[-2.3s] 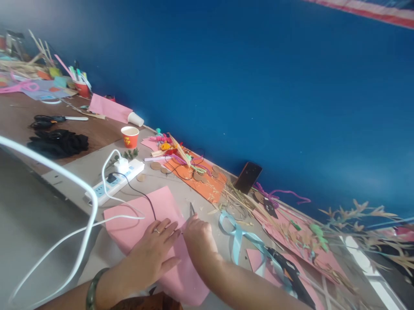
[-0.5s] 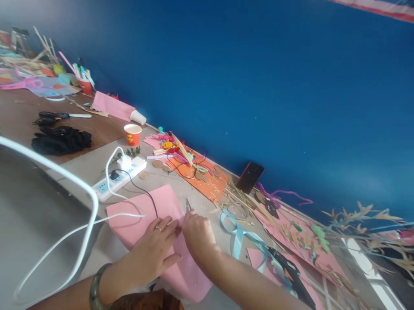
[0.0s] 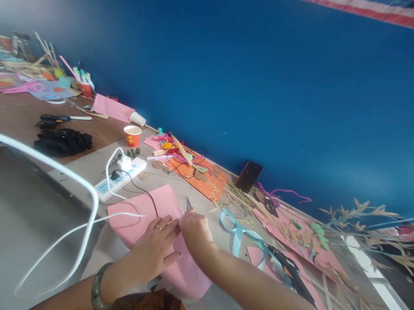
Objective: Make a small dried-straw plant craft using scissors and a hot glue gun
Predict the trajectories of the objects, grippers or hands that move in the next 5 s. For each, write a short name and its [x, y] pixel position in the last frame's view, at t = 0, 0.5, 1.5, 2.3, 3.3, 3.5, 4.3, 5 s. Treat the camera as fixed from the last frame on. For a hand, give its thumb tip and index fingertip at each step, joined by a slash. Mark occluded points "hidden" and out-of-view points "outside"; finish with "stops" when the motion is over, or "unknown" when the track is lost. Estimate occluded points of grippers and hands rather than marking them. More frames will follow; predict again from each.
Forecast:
black-handled scissors: [190, 210] [190, 214] [190, 214] [201, 211] [214, 233] stops
left hand: [177, 251]/[185, 227] [177, 251]/[185, 226] [176, 252]/[185, 228] [178, 255]/[184, 230] [183, 189]/[184, 192] stops
right hand: [194, 225]/[191, 213] [193, 227]/[190, 213] [195, 223]/[192, 211] [206, 221]/[203, 214] [195, 200]/[194, 196] [195, 198]/[193, 198] [193, 200]/[190, 199] [198, 200]/[194, 202]

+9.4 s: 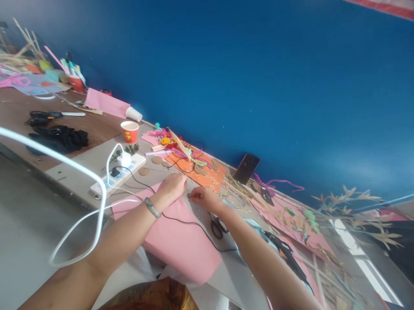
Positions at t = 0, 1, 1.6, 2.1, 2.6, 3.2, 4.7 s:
thin dried straw strip: hidden hidden hidden hidden hidden [254, 192] [238, 182]
left hand: [184, 182]/[184, 184] [185, 185]/[185, 187] [185, 185]/[185, 189] [185, 185]/[185, 189] [192, 181]/[193, 180] [201, 179]/[203, 178] [197, 177]/[197, 183]

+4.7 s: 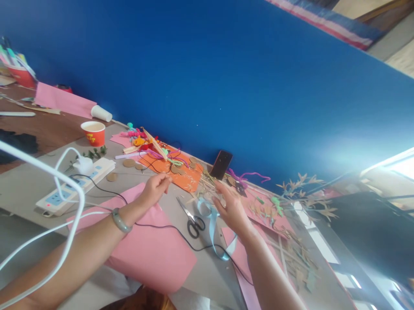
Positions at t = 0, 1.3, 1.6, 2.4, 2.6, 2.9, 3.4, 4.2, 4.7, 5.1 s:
thin dried straw strip: [210, 178] [185, 190] [181, 190] [183, 189] [179, 188] [179, 188] [184, 189] [163, 164] [190, 225] [190, 224]
left hand: [170, 178]/[170, 183] [174, 191]/[177, 187] [180, 193]/[180, 186] [173, 191]/[173, 192] [172, 191]/[173, 191] [169, 190]/[172, 189] [178, 194]/[178, 189] [166, 173]/[167, 174] [183, 223]/[181, 228] [182, 222]/[179, 228]
right hand: [216, 195]/[214, 186] [193, 192]/[194, 193] [185, 195]/[184, 191] [196, 189]/[194, 188] [202, 193]/[199, 195] [195, 200]/[192, 201] [192, 187]/[193, 188] [199, 188]/[197, 188] [187, 190]/[183, 189] [177, 188]/[167, 185]

